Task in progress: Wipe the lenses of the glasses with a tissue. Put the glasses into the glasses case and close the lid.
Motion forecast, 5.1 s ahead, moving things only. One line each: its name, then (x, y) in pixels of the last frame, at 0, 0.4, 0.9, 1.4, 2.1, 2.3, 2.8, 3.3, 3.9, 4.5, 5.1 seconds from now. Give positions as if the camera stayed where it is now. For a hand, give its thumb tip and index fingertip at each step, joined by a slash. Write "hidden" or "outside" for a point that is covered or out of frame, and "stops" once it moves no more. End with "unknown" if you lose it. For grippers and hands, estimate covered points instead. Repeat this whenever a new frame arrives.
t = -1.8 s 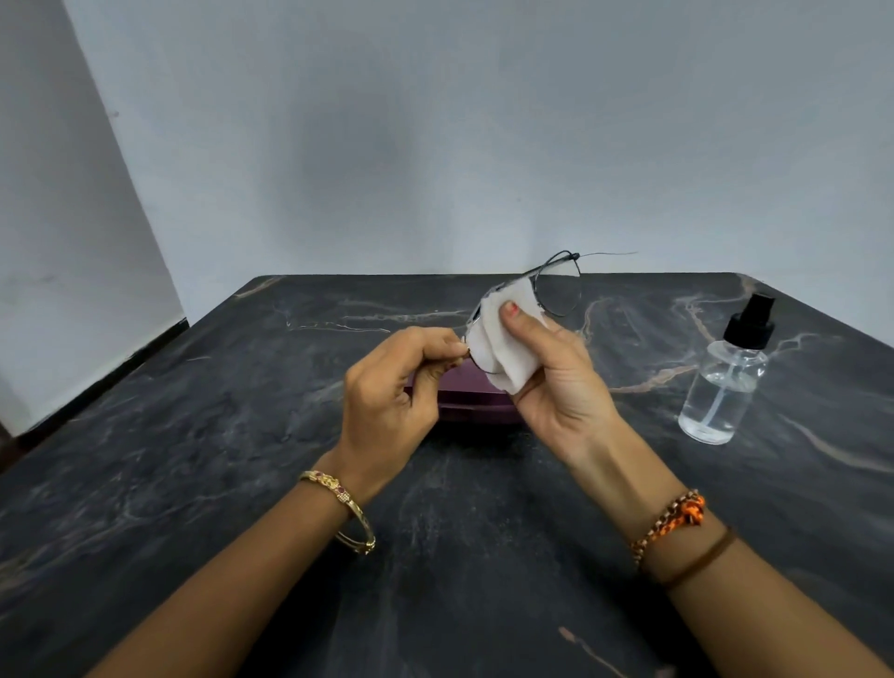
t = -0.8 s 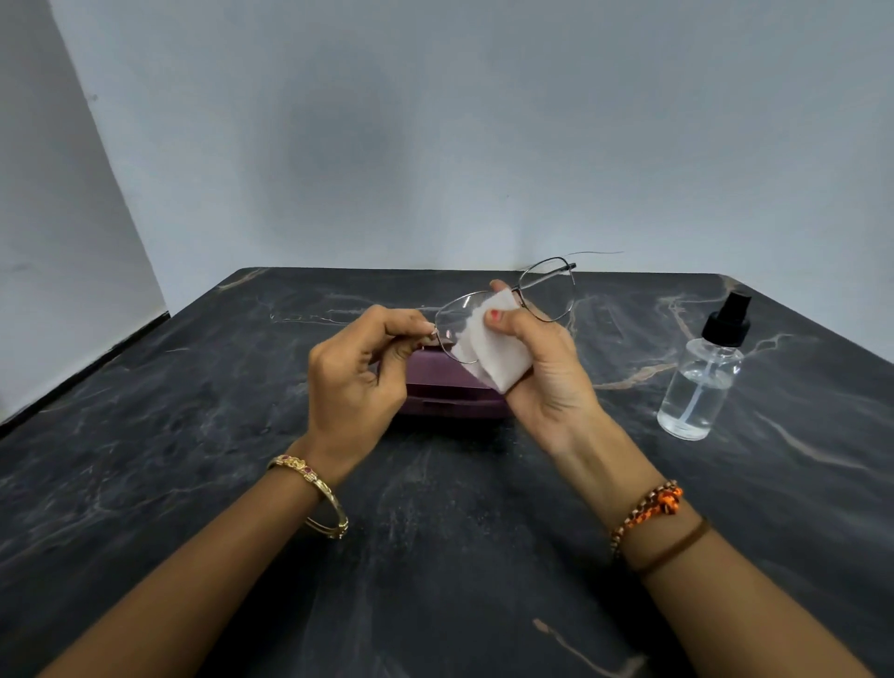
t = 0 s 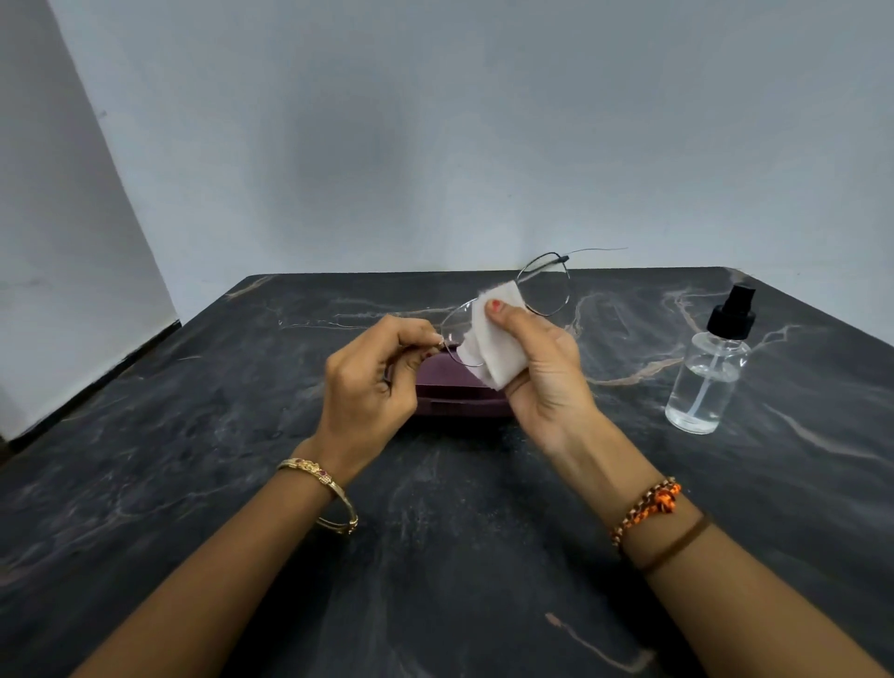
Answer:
wire-frame glasses: (507, 289) (506, 293) (500, 282) (487, 275) (473, 272) (474, 275) (484, 289) (494, 307) (479, 311) (460, 315) (407, 320)
white tissue: (496, 337) (474, 344) (492, 344) (507, 335) (561, 377) (566, 383) (590, 389) stops
left hand: (415, 341)/(432, 326) (413, 333)/(423, 315) (432, 333)/(434, 311) (420, 329)/(429, 314) (404, 314)/(414, 299) (403, 313)/(409, 295) (409, 320)/(417, 297) (415, 328)/(420, 310) (398, 317)/(401, 280) (386, 319)/(387, 291) (336, 305)/(331, 287)
right hand: (479, 305)/(477, 302) (450, 333)/(469, 282) (464, 331)/(484, 272) (484, 324)/(497, 273) (556, 350)/(555, 338) (564, 357)/(568, 335) (573, 276)/(554, 267) (574, 270)/(549, 263) (548, 289)/(530, 282) (530, 299)/(515, 293) (490, 312)/(473, 311)

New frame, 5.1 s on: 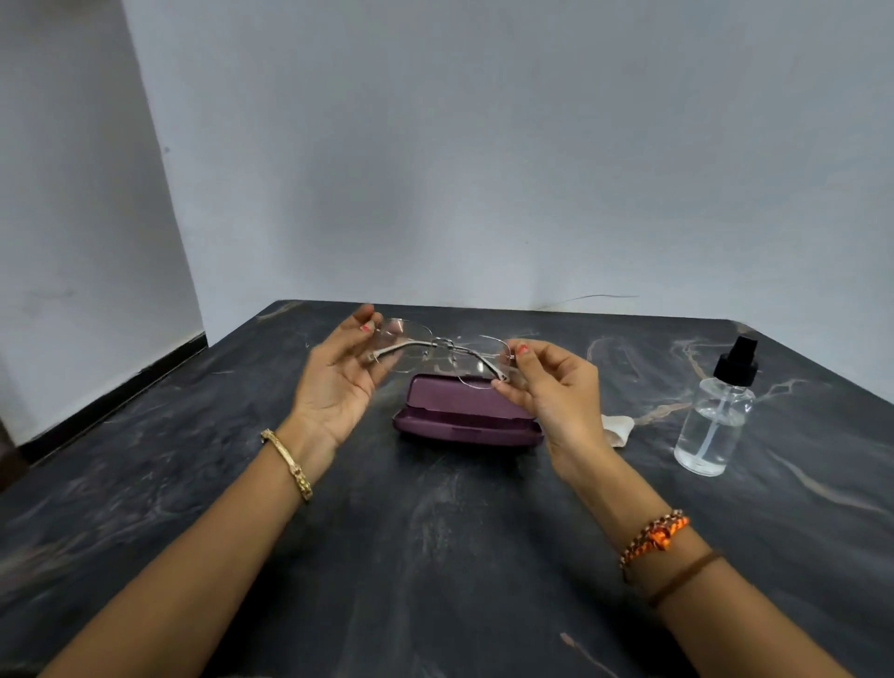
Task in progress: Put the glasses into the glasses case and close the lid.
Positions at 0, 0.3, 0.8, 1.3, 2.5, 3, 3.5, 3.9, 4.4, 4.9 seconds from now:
wire-frame glasses: (443, 347) (334, 365) (331, 426) (328, 437) stops
white tissue: (615, 429) (615, 429) (615, 429) (615, 429) (615, 429) (595, 420) (590, 392) (578, 365) (592, 370) (588, 376)
left hand: (377, 329)/(376, 313) (279, 339)/(276, 332) (264, 430)/(276, 404) (265, 430)/(287, 406) (556, 348)/(559, 351) (576, 404)/(568, 395) (563, 386)/(559, 374) (537, 359)/(535, 343) (560, 366)/(548, 360) (554, 366)/(556, 356)
right hand: (517, 345)/(502, 343) (413, 369)/(395, 373) (399, 411)/(384, 413) (393, 421)/(383, 420) (607, 378)/(596, 371) (607, 413)/(621, 403) (610, 375)/(601, 358) (598, 362)/(615, 344) (598, 361)/(612, 339) (593, 365)/(609, 338)

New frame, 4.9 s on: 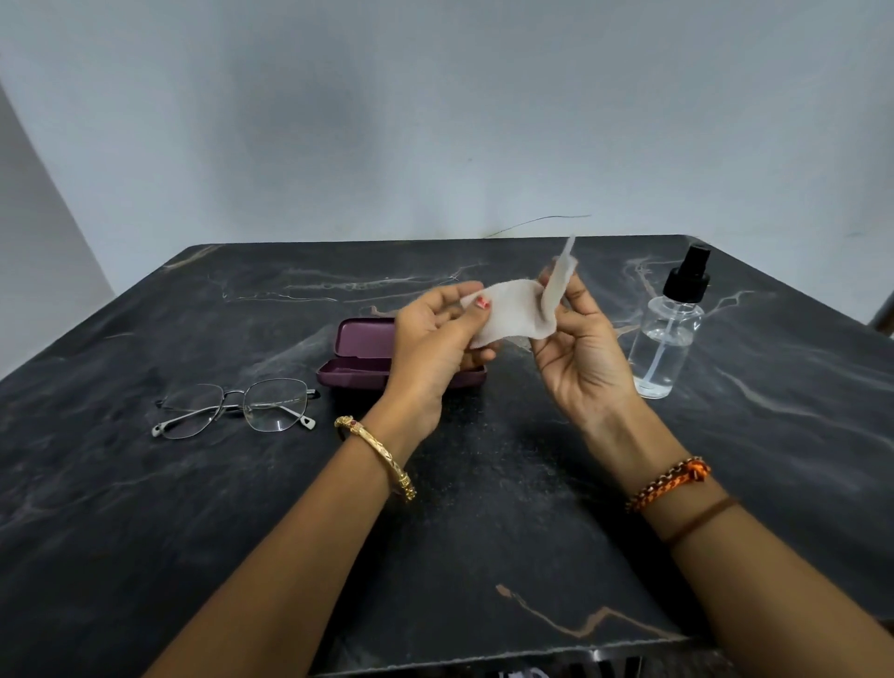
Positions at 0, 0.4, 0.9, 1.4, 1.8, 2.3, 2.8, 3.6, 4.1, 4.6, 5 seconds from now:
white tissue: (524, 306) (498, 309) (442, 309) (404, 348) (404, 354) (410, 355) (436, 369) (428, 378) stops
left hand: (487, 299)/(489, 287) (447, 273)/(435, 258) (392, 277)/(375, 257) (358, 327)/(347, 315) (362, 330)/(354, 321) (369, 326)/(357, 313) (392, 357)/(375, 326) (376, 364)/(370, 322) (368, 364)/(381, 338) (362, 363)/(383, 344) (384, 359)/(383, 342)
right hand: (532, 294)/(546, 261) (594, 268)/(510, 286) (493, 316)/(502, 298) (462, 339)/(470, 332) (466, 342)/(470, 337) (471, 348)/(475, 337) (494, 361)/(500, 347) (485, 373)/(494, 355) (495, 370)/(493, 372) (503, 372)/(500, 372) (495, 352)/(498, 356)

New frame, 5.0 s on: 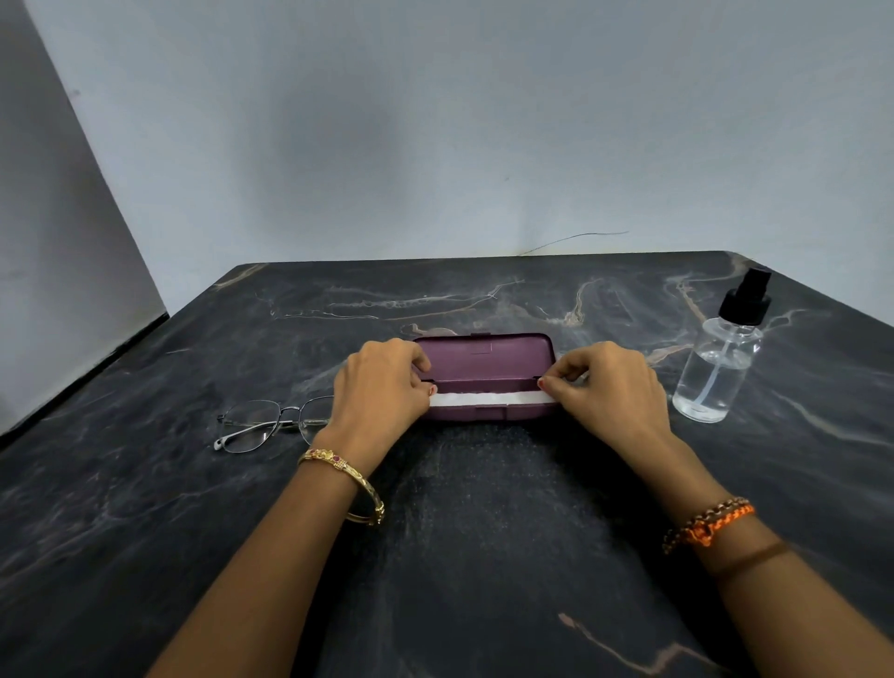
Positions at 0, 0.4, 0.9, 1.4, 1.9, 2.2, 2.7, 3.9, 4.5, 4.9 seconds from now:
wire-frame glasses: (289, 419) (289, 419) (289, 419) (288, 421) (287, 416) (310, 372) (500, 332) (487, 388) (486, 398) (486, 398)
left hand: (431, 377)/(430, 360) (417, 352)/(422, 352) (233, 331)/(237, 320) (210, 426)/(232, 410) (225, 424)/(233, 411) (246, 368)/(253, 338) (426, 329)/(421, 314) (414, 392)/(426, 370) (433, 412)/(424, 337) (431, 417)/(422, 315)
right hand: (541, 372)/(544, 376) (534, 353)/(534, 357) (408, 406)/(409, 384) (382, 429)/(383, 417) (376, 419)/(379, 407) (400, 367)/(405, 369) (571, 332)/(567, 326) (552, 380)/(553, 378) (551, 379)/(545, 342) (531, 425)/(539, 315)

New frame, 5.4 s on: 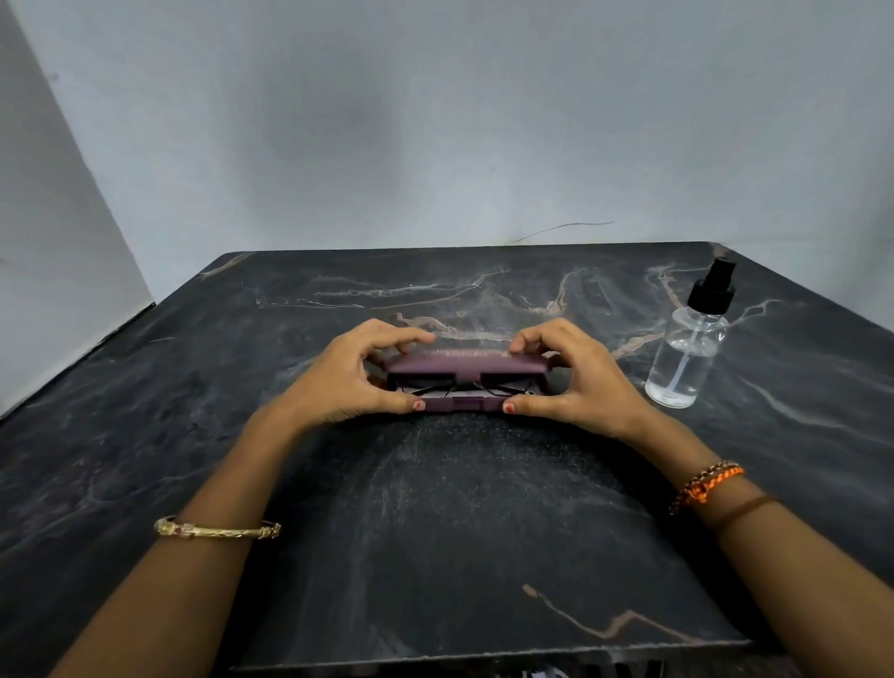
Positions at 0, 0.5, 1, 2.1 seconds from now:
left hand: (423, 400)/(438, 331) (423, 390)/(437, 345) (431, 421)/(440, 354) (426, 414)/(435, 358)

